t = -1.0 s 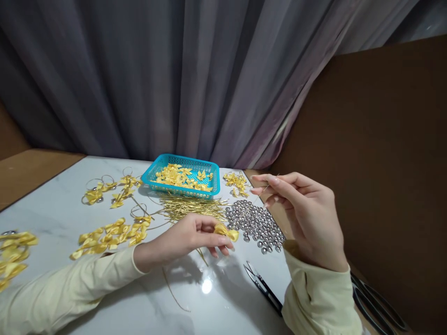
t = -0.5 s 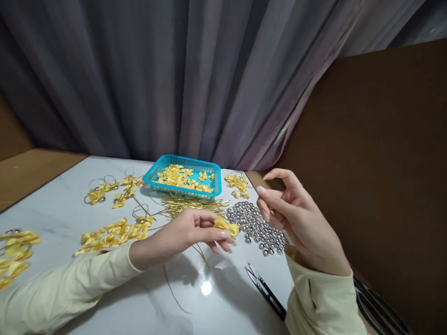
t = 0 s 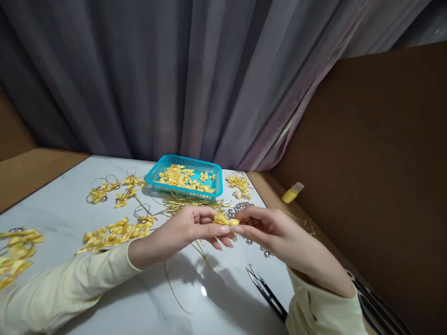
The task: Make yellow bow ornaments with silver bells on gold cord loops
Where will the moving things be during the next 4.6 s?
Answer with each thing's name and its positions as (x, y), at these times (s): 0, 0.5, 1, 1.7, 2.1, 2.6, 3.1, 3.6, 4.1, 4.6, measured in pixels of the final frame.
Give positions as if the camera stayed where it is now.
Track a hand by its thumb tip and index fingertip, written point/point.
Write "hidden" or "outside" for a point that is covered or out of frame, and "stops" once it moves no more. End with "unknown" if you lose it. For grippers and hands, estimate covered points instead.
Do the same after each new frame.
yellow ribbon bow with silver bell: (226, 221) (227, 226) (231, 231) (231, 239) (229, 235) (228, 248) (230, 240) (230, 236) stops
left hand: (232, 229)/(234, 233) (230, 218)/(233, 232) (233, 223)/(234, 238) (233, 243)/(235, 245) (231, 237)/(233, 239) (235, 234)/(238, 250) (232, 241)/(233, 248) (232, 244)/(227, 246) (231, 237)/(226, 242) (232, 239)/(224, 241)
right hand: (233, 225)/(234, 235) (234, 221)/(232, 224) (253, 201)/(245, 194) (263, 196)/(255, 191) (234, 237)/(245, 232) (233, 243)/(239, 255) (233, 240)/(241, 251) (232, 231)/(237, 245) (223, 240)/(238, 239) (223, 244)/(227, 246)

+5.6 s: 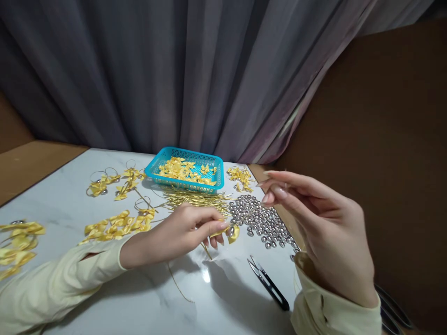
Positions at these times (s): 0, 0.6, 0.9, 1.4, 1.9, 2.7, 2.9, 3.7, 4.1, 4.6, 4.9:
yellow ribbon bow with silver bell: (229, 231) (230, 227) (231, 221) (232, 221) (233, 228) (232, 226) (232, 231) (233, 233) (231, 230) stops
sewing needle with thread: (264, 182) (287, 186) (302, 188) (295, 189) (284, 189) (275, 186) (275, 187) (287, 182) hidden hidden hidden
left hand: (227, 223)/(223, 239) (229, 220)/(226, 235) (227, 218)/(228, 228) (228, 220)/(237, 219) (231, 224)/(232, 230) (232, 220)/(228, 225) (234, 225)/(233, 224) (238, 243)/(235, 236) (237, 239)/(235, 233) stops
right hand: (276, 192)/(271, 180) (296, 192)/(295, 172) (294, 199)/(304, 163) (285, 211)/(297, 162) (276, 208)/(286, 160) (269, 201)/(274, 160) (269, 198)/(274, 158) (281, 191)/(289, 153) (246, 232)/(240, 228) (238, 229)/(234, 240) (238, 228)/(236, 244)

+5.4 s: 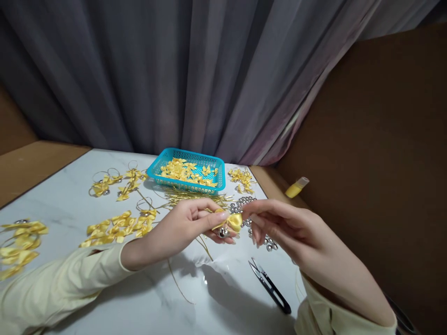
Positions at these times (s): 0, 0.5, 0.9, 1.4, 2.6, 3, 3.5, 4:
yellow ribbon bow with silver bell: (230, 222) (227, 216) (226, 209) (224, 208) (223, 207) (223, 203) (222, 204) (227, 213)
left hand: (231, 214)/(233, 223) (229, 205)/(227, 215) (222, 204)/(223, 210) (223, 199)/(223, 212) (222, 204)/(220, 210) (215, 206)/(221, 212) (210, 211)/(221, 214) (212, 217)/(222, 220)
right hand: (255, 218)/(244, 217) (252, 224)/(249, 232) (240, 220)/(237, 233) (228, 229)/(224, 246) (224, 226)/(228, 254) (224, 221)/(230, 251) (224, 225)/(232, 255) (223, 223)/(230, 245)

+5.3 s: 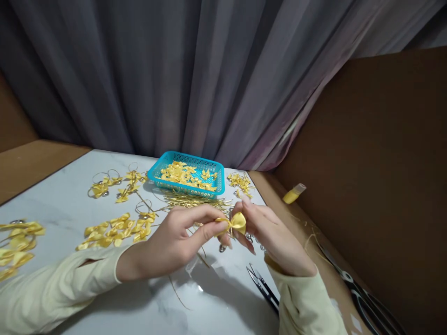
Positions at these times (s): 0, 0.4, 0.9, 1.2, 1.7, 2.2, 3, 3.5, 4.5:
yellow ribbon bow with silver bell: (232, 223) (231, 225) (231, 222) (229, 218) (231, 221) (236, 231) (231, 213) (233, 215) (225, 208)
left hand: (223, 223)/(232, 232) (225, 220)/(230, 232) (224, 219)/(230, 229) (222, 215)/(229, 226) (222, 218)/(231, 222) (218, 229)/(234, 229) (219, 216)/(226, 219) (223, 215)/(228, 218) (221, 211)/(220, 217)
right hand: (239, 197)/(233, 232) (228, 198)/(225, 247) (227, 206)/(230, 232) (226, 200)/(228, 228) (224, 208)/(226, 229) (227, 195)/(242, 214) (238, 190)/(255, 208) (238, 189)/(252, 207) (241, 187)/(252, 208)

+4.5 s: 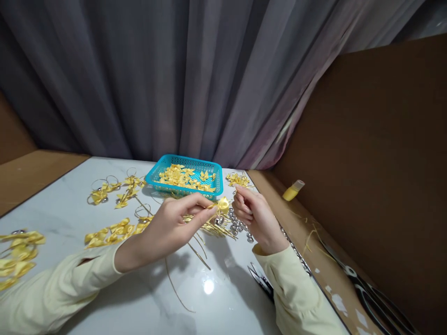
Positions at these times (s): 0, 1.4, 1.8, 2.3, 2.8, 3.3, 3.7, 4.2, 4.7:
yellow ribbon bow with silver bell: (220, 207) (211, 198) (214, 194) (214, 196) stops
left hand: (215, 210)/(215, 216) (211, 197)/(211, 204) (211, 195)/(212, 199) (212, 197)/(214, 202) stops
right hand: (235, 185)/(247, 206) (217, 223)/(216, 234) (231, 214)/(225, 228) (220, 229)/(215, 240) (220, 225)/(217, 236) (222, 223)/(220, 235) (224, 223)/(220, 238) (238, 207)/(228, 224) (230, 222)/(224, 238)

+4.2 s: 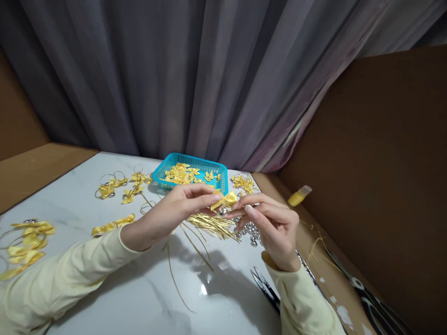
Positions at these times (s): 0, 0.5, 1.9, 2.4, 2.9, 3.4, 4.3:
right hand: (248, 209)/(237, 226) (240, 225)/(234, 240) (233, 210)/(233, 233) (233, 223)/(231, 237) (224, 218)/(223, 230) (223, 220)/(222, 228) (236, 213)/(234, 230)

